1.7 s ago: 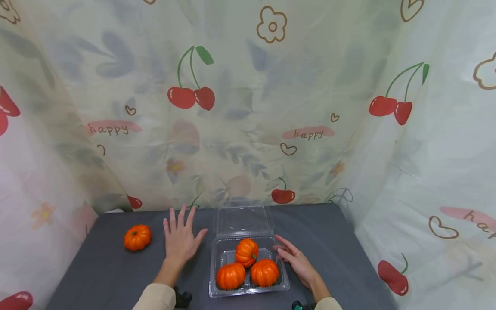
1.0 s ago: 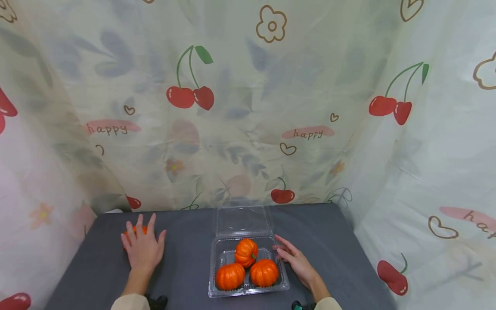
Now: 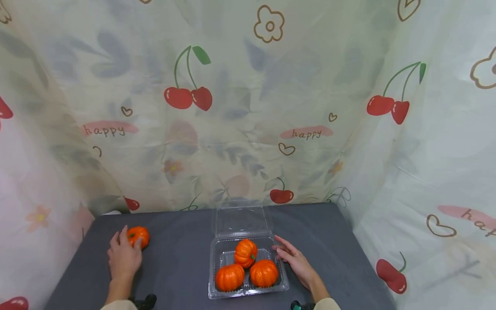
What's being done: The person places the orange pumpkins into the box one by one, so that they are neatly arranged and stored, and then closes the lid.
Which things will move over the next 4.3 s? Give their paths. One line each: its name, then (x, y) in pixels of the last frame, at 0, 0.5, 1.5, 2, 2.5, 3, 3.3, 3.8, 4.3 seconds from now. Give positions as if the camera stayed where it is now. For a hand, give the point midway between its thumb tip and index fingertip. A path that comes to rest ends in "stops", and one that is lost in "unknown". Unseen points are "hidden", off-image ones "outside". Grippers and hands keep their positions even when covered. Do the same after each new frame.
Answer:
small orange pumpkin: (138, 238) (139, 237) (142, 236) (143, 230) (150, 221) (163, 218) (173, 217) (186, 216) (198, 218)
left hand: (137, 229) (136, 232) (142, 231) (146, 226) (156, 216) (168, 214) (178, 215) (191, 213) (199, 214)

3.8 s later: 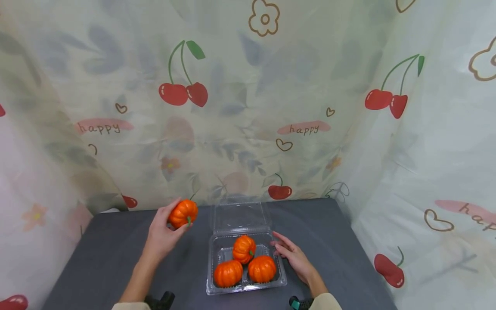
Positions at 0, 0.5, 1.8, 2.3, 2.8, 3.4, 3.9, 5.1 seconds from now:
small orange pumpkin: (183, 214) (194, 216) (221, 236) (226, 241) (228, 240) (226, 242) stops
left hand: (188, 210) (196, 212) (223, 230) (227, 233) (228, 235) stops

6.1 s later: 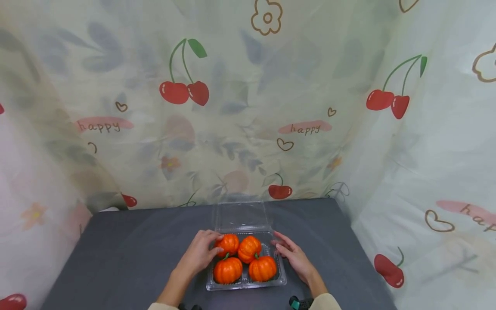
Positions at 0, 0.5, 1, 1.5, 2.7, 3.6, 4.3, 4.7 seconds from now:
left hand: (225, 241) (217, 227) (210, 219) (214, 224) (214, 225) (215, 226) stops

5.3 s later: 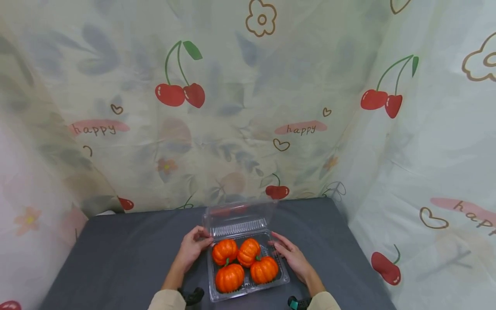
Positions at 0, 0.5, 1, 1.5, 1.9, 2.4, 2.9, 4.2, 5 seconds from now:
small orange pumpkin: (225, 251) (225, 251) (225, 251) (224, 248) (224, 239) (221, 230) (218, 227) (218, 221) (218, 221)
clear plastic clamshell box: (245, 254) (245, 260) (246, 262) (245, 259) (242, 251) (237, 241) (234, 238) (235, 232) (234, 231)
left hand: (213, 234) (210, 239) (211, 239) (209, 236) (210, 227) (203, 235) (201, 246) (207, 252) (207, 252)
right hand: (272, 234) (275, 232) (274, 233) (273, 235) (272, 235) (269, 229) (265, 226) (263, 248) (265, 247)

